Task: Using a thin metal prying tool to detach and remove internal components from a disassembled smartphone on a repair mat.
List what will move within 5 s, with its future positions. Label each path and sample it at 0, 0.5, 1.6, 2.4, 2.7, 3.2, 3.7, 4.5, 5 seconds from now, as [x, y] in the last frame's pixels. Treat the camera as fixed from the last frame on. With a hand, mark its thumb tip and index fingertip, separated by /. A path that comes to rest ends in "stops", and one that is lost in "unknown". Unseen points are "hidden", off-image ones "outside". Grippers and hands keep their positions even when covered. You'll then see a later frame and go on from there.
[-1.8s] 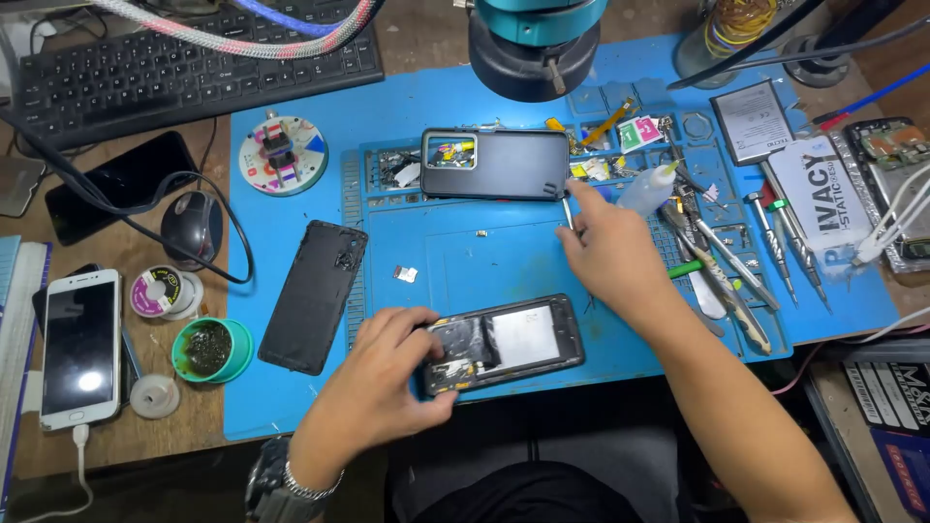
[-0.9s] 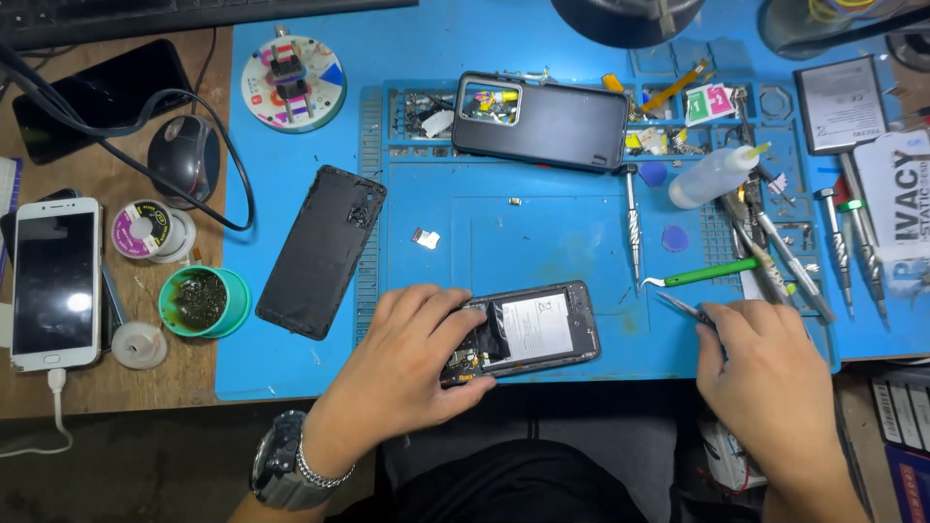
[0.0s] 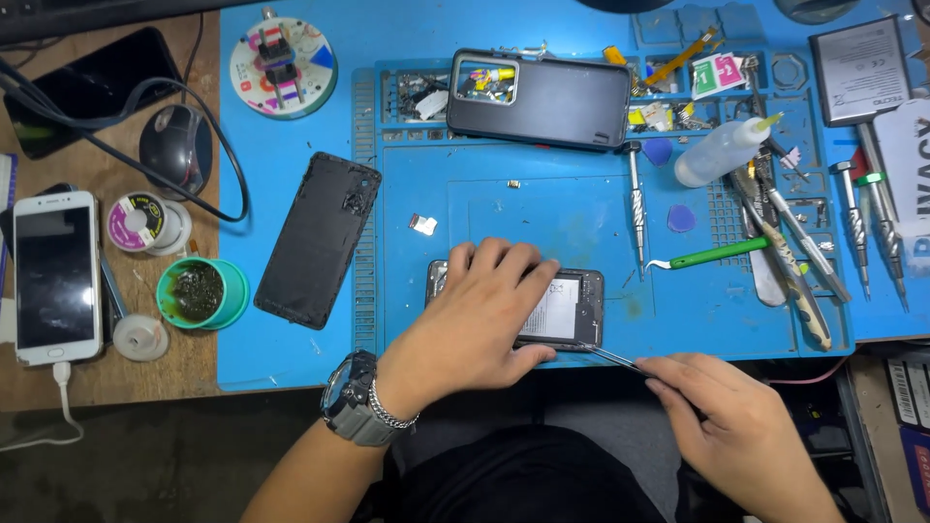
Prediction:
thin metal tweezers: [642, 372] [631, 368] [613, 366] [630, 366] [627, 366] [630, 358] [622, 359] [604, 358] [606, 356]
left hand: [553, 358]/[556, 268] [488, 357]/[459, 257] stops
right hand: [654, 388]/[635, 360] [660, 391]/[636, 362] [632, 380]/[621, 363] [657, 376]/[638, 358] [662, 387]/[635, 363] [651, 367]/[638, 352] [663, 369]/[627, 352] [637, 371]/[610, 350] [652, 379]/[614, 353]

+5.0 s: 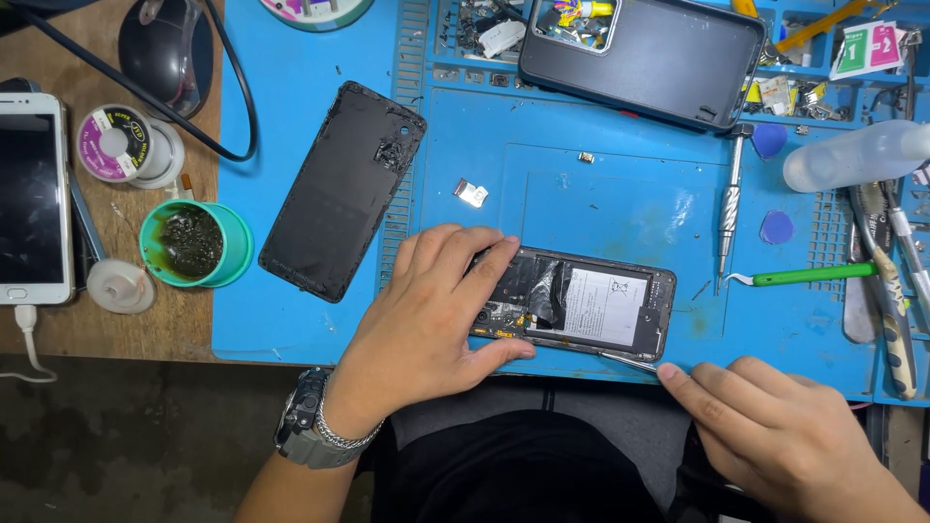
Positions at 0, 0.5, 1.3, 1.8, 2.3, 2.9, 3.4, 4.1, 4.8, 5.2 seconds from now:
thin metal tweezers: [655, 370] [636, 374] [653, 376] [641, 363] [640, 371] [631, 352] [623, 350] [623, 349] [634, 346] [621, 347]
right hand: [705, 404]/[668, 371] [664, 414]/[644, 376] [681, 396]/[666, 369] [684, 401]/[647, 365] [663, 384]/[645, 366] [680, 386]/[635, 355] [679, 389]/[632, 355] [669, 376]/[630, 354] [686, 380]/[641, 348] [672, 380]/[630, 350]

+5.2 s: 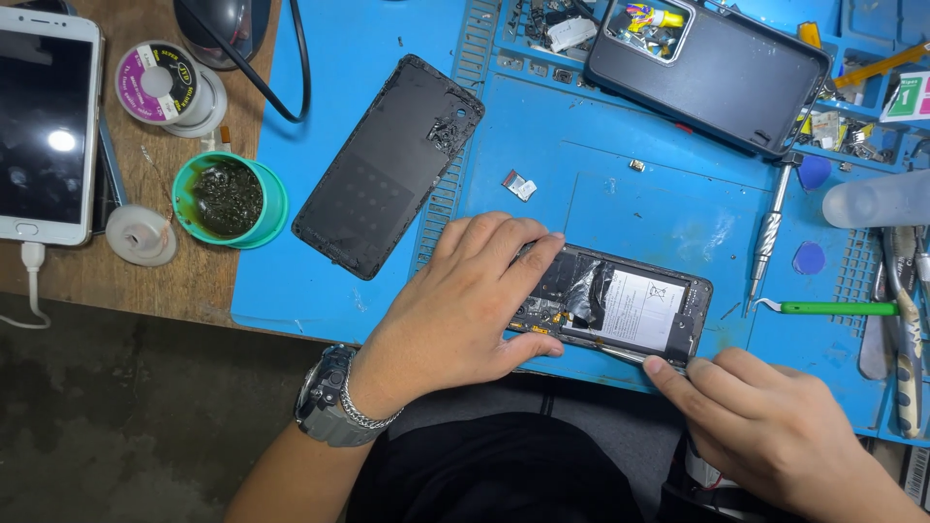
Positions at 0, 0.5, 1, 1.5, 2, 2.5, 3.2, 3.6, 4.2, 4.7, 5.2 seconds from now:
thin metal tweezers: [644, 360] [619, 351] [640, 362] [622, 361] [626, 364] [629, 357] [622, 368] [620, 366] [607, 372] [624, 372] [621, 370]
left hand: [563, 358]/[560, 243] [566, 363]/[564, 244] [561, 365]/[564, 252] [562, 365]/[561, 250] [559, 361]/[559, 251] [559, 366]/[559, 250] [560, 365]/[561, 250] [559, 364]/[559, 250] [561, 365]/[561, 251] [556, 375]/[564, 261] [556, 373]/[561, 257]
right hand: [691, 398]/[654, 364] [660, 387]/[629, 353] [674, 402]/[650, 365] [659, 399]/[625, 363] [668, 400]/[634, 366] [666, 394]/[638, 358] [661, 399]/[631, 368] [662, 399]/[627, 366] [641, 411]/[611, 368] [653, 406]/[629, 369] [663, 413]/[627, 372]

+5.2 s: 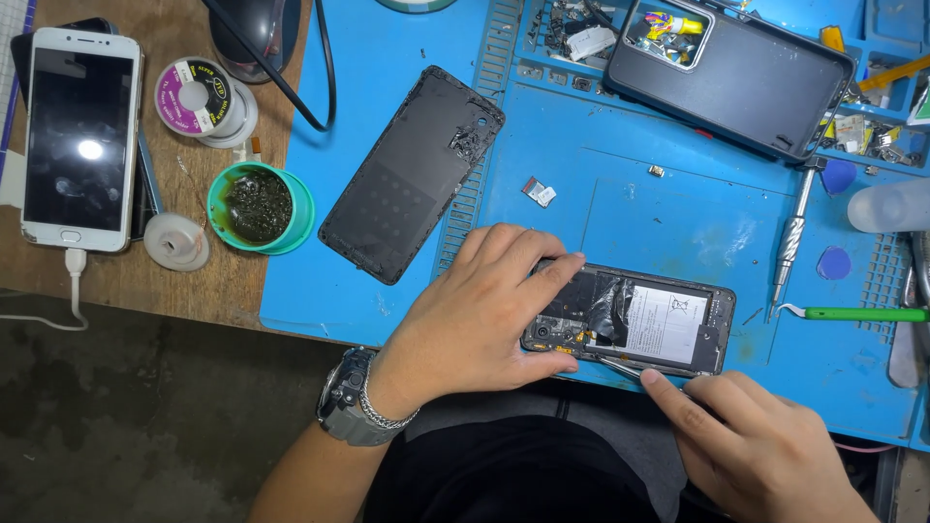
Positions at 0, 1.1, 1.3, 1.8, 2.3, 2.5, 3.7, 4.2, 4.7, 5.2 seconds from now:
thin metal tweezers: [641, 375] [641, 372] [640, 375] [639, 364] [628, 368] [623, 372] [627, 381] [625, 380] [612, 373] [623, 382]
left hand: [577, 376]/[582, 261] [577, 376]/[579, 265] [577, 375]/[579, 265] [560, 362]/[586, 270] stops
right hand: [684, 418]/[647, 377] [694, 405]/[646, 375] [690, 417]/[651, 378] [678, 399]/[647, 368] [680, 407]/[637, 372] [668, 419]/[631, 375] [664, 420]/[633, 379] [663, 428]/[633, 378] [639, 410]/[622, 374] [657, 419]/[632, 378]

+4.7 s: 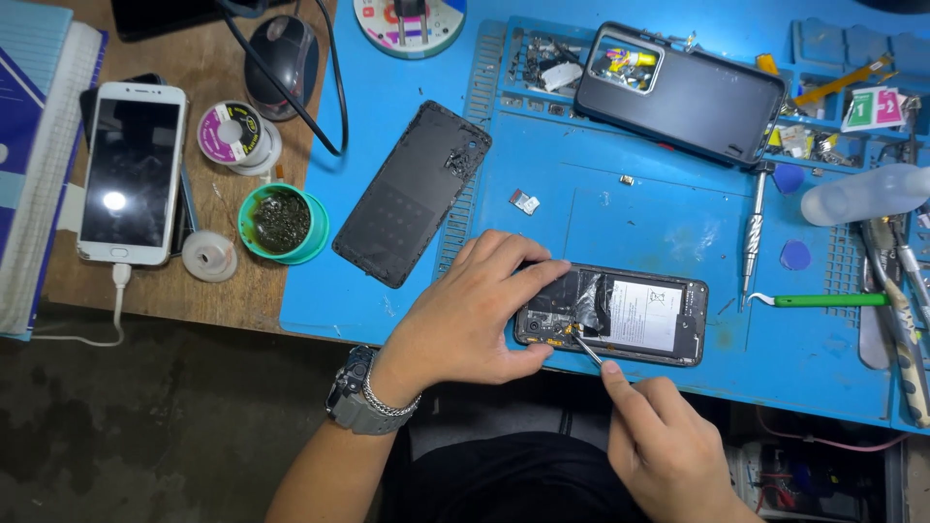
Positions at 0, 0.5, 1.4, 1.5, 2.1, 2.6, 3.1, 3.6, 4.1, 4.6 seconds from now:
opened black smartphone with exposed battery: [610, 314] [609, 314] [608, 314] [608, 314] [610, 313] [613, 314] [613, 314] [613, 314] [606, 371] [600, 406]
thin metal tweezers: [602, 365] [612, 371] [607, 370] [612, 372] [609, 364] [638, 438] [759, 443] [718, 413] [708, 416] [694, 409]
left hand: [549, 350]/[566, 266] [545, 347]/[563, 267] [545, 350]/[564, 267] [546, 348]/[565, 268] [549, 348]/[568, 265] [621, 445]/[608, 435] [420, 398]/[401, 416] [602, 393]/[608, 310] [611, 435]/[597, 328] [661, 472]/[609, 361]
right hand: [629, 399]/[610, 363] [646, 406]/[618, 365] [640, 399]/[616, 368] [639, 398]/[619, 364] [647, 399]/[610, 364] [656, 458]/[633, 431] [765, 478]/[765, 413] [727, 453]/[730, 410] [718, 460]/[720, 416] [707, 455]/[706, 409]

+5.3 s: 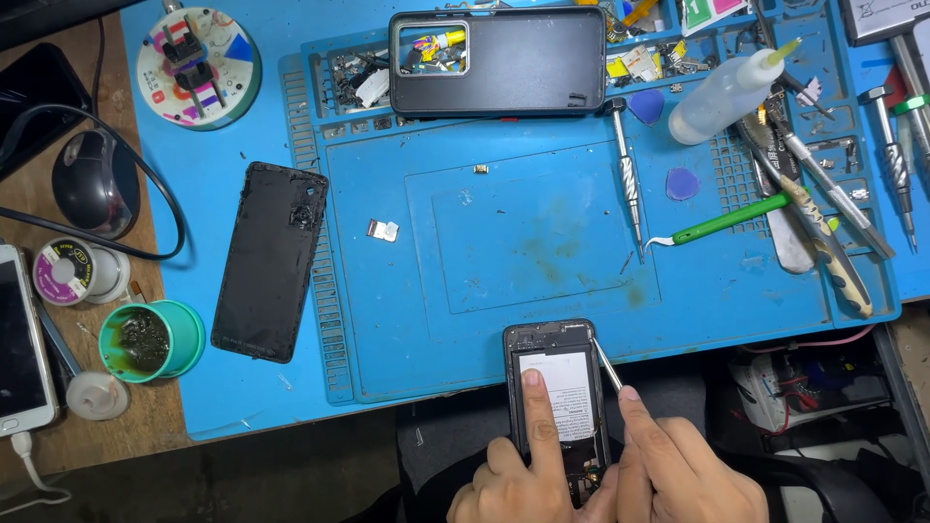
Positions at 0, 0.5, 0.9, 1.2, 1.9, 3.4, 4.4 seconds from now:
opened black smartphone with exposed battery: [559, 417] [560, 418] [558, 414] [554, 414] [551, 409] [552, 411] [495, 339]
thin metal tweezers: [619, 386] [617, 383] [618, 385] [621, 380] [622, 387] [617, 367] [647, 378]
left hand: [639, 454]/[526, 371] [635, 444]/[530, 372] [639, 450]/[530, 370] [637, 460]/[528, 369] [626, 459]/[524, 368] [624, 464]/[527, 366] [482, 405]/[501, 312]
right hand: [657, 432]/[629, 385] [645, 432]/[625, 378] [650, 435]/[626, 384] [647, 422]/[629, 379] [643, 425]/[629, 382] [654, 426]/[627, 359] [650, 413]/[652, 350]

